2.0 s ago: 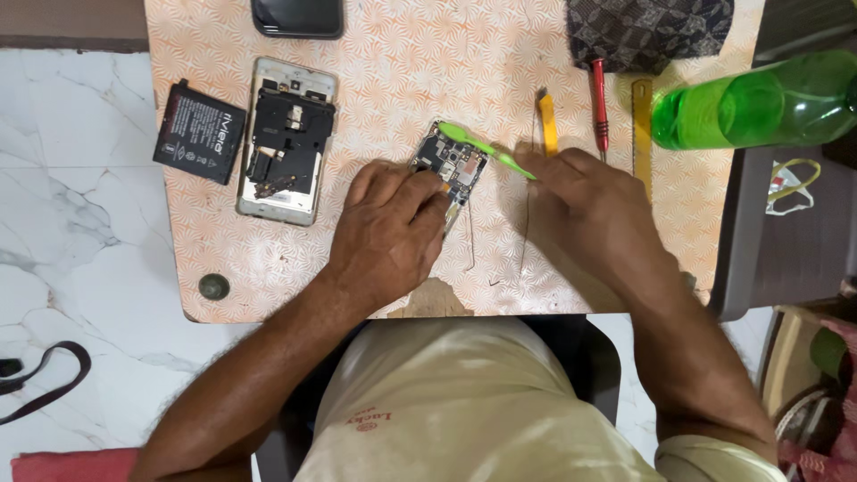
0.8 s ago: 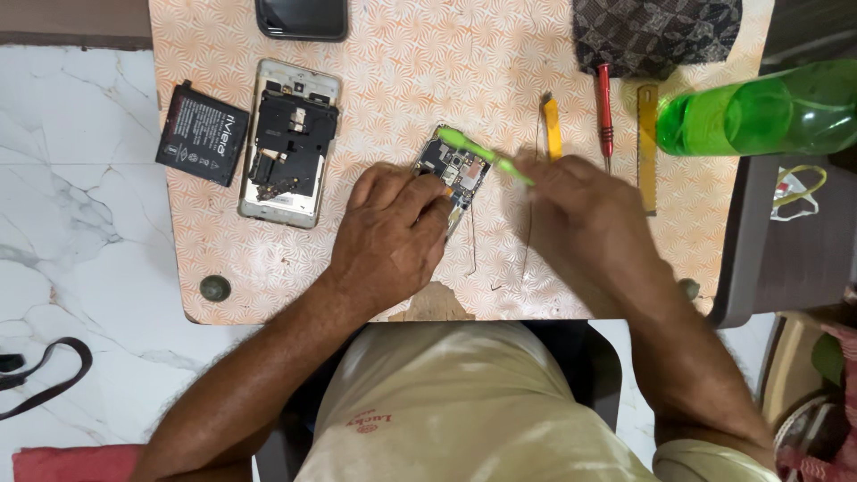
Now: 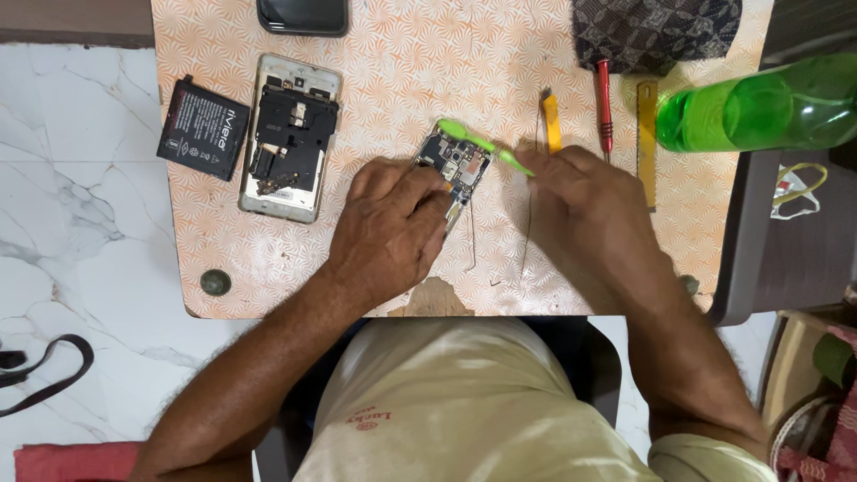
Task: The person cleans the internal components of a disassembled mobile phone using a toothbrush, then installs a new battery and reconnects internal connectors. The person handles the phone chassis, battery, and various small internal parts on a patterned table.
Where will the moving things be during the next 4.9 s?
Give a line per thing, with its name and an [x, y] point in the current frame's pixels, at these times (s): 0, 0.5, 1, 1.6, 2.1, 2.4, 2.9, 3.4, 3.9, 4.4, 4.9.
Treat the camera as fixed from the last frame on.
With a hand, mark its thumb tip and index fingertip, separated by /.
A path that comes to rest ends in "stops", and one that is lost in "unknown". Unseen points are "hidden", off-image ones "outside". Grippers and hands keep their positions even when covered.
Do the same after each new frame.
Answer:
green toothbrush: [516, 163] [507, 194] [526, 190] [516, 177] [545, 174] [536, 171] [515, 152] [549, 182] [541, 189] [542, 193] [530, 194]
left hand: [443, 224]/[447, 198] [444, 225]/[448, 199] [413, 180]/[416, 152] [432, 157]/[432, 143] [426, 154]/[426, 149] stops
right hand: [538, 186]/[518, 151] [517, 227]/[504, 181] [544, 216]/[525, 178] [534, 197]/[518, 165] [549, 203]/[550, 168] [542, 199]/[543, 163] [542, 174]/[519, 143] [557, 204]/[554, 170] [543, 207]/[548, 188] [563, 213]/[553, 184] [535, 201]/[536, 182]

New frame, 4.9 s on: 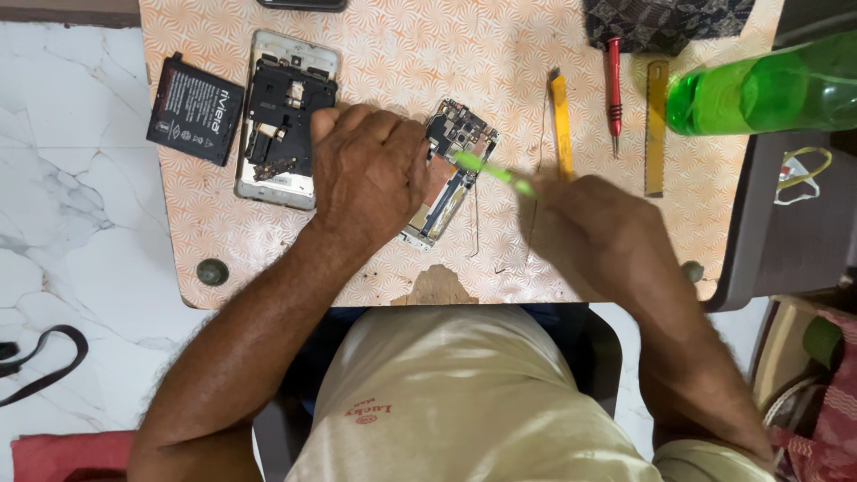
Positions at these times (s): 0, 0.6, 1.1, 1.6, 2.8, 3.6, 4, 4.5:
green toothbrush: [532, 191] [532, 189] [537, 183] [542, 178] [552, 181] [563, 183] [554, 190] [539, 193]
right hand: [536, 199]/[538, 178] [549, 213]/[541, 175] [540, 203]/[543, 172] [545, 206]/[547, 172] [556, 202]/[553, 168] [566, 209]/[570, 183] [554, 219]/[559, 184] [536, 222]/[540, 179]

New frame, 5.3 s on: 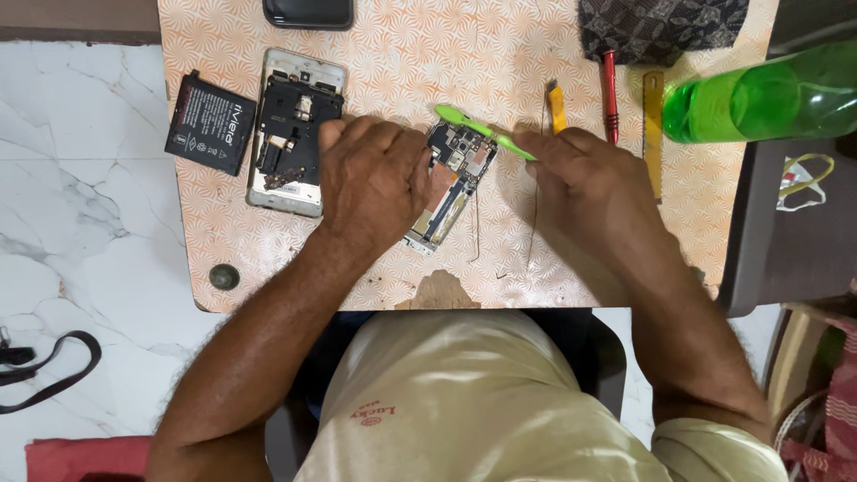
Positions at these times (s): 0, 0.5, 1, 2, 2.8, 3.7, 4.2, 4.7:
green toothbrush: [513, 147] [505, 171] [585, 152] [583, 114] stops
phone chassis with exposed circuit board: [445, 178] [442, 181] [442, 184] [450, 169] [454, 180] [462, 161] [455, 161] [451, 166]
left hand: [425, 157]/[421, 145] [425, 157]/[423, 139] [440, 169]/[424, 131] [425, 232]/[419, 167] [438, 250]/[414, 141] [437, 176]/[443, 135] [465, 171]/[445, 116] [463, 163]/[439, 112]
right hand: [538, 166]/[519, 139] [534, 190]/[506, 158] [601, 174]/[598, 145] [494, 145]/[499, 116] [489, 150]/[492, 126] [488, 176]/[484, 110] [479, 169]/[476, 126] [476, 179]/[473, 134]

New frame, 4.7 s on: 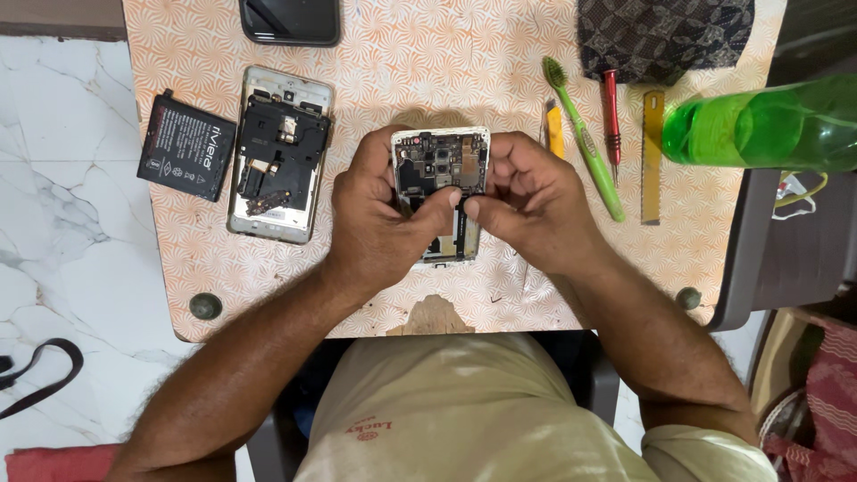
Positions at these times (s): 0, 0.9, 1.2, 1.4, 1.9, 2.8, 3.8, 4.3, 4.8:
phone chassis with exposed circuit board: [441, 194] [437, 198] [438, 199] [438, 199] [437, 200] [435, 202] [457, 188] [471, 196] [468, 199]
left hand: [453, 192]/[427, 137] [451, 192]/[422, 129] [446, 193]/[426, 132] [450, 196]/[425, 132] [448, 197]/[420, 132] [449, 197]/[420, 134] [424, 202]/[434, 148] [439, 208]/[452, 169] [438, 199]/[445, 176]
right hand: [467, 207]/[464, 160] [474, 201]/[461, 168] [471, 196]/[461, 168] [468, 198]/[459, 168] [471, 198]/[459, 168] [462, 203]/[452, 173] [479, 183]/[477, 143] [449, 196]/[482, 103] [459, 196]/[475, 111]

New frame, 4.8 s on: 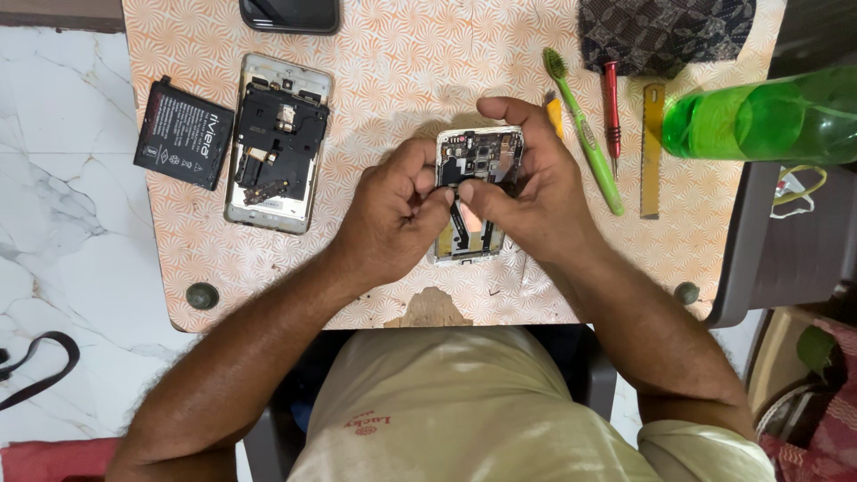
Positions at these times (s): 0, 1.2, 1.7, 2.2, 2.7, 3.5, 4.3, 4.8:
phone chassis with exposed circuit board: [475, 193] [468, 197] [473, 197] [472, 197] [470, 199] [474, 200] [458, 192] [453, 193]
left hand: [445, 192]/[453, 169] [447, 191]/[451, 173] [448, 195]/[454, 173] [446, 193]/[448, 173] [442, 193]/[444, 177] [446, 195]/[454, 163] [432, 182]/[438, 152] [433, 176]/[443, 125]
right hand: [466, 189]/[484, 105] [457, 191]/[479, 115] [461, 190]/[480, 109] [453, 187]/[475, 104] [458, 194]/[482, 116] [492, 172]/[484, 118] [502, 166]/[480, 117] [497, 143]/[505, 93]

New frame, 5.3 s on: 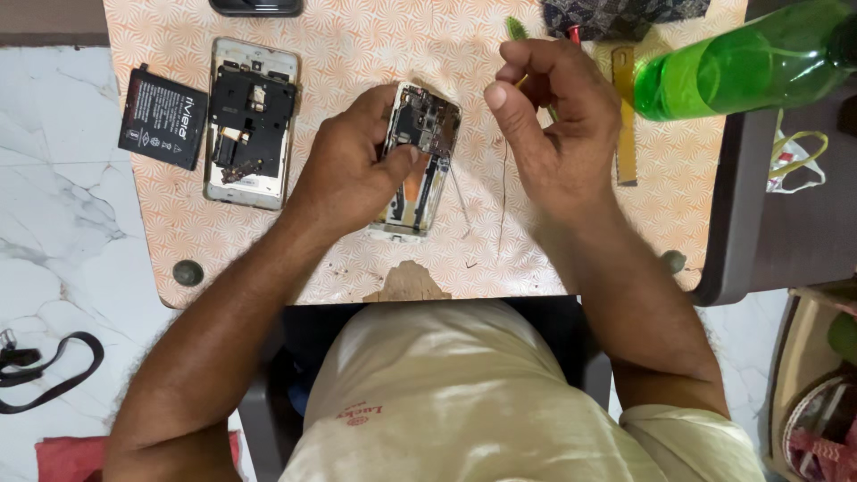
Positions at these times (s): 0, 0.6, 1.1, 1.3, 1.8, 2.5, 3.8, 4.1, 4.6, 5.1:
phone chassis with exposed circuit board: [416, 161] [449, 151] [429, 167] [429, 167] [429, 167] [429, 167] [429, 167] [429, 167] [434, 152] [431, 165]
left hand: [407, 150]/[411, 95] [427, 152]/[423, 135] [207, 146]/[208, 119] [222, 145]/[219, 112] [309, 149]/[234, 77] [290, 140]/[227, 90] [323, 167]/[268, 98] [392, 223]/[379, 159] [410, 230]/[393, 165] [227, 136]/[188, 93]
right hand: [491, 91]/[507, 62] [527, 85]/[539, 58] [534, 90]/[546, 75] [540, 85]/[553, 63] [532, 75]/[543, 57] [523, 66]/[540, 47] [519, 76]/[531, 61] [490, 101]/[487, 79] [488, 97]/[476, 74] [484, 110]/[488, 82]

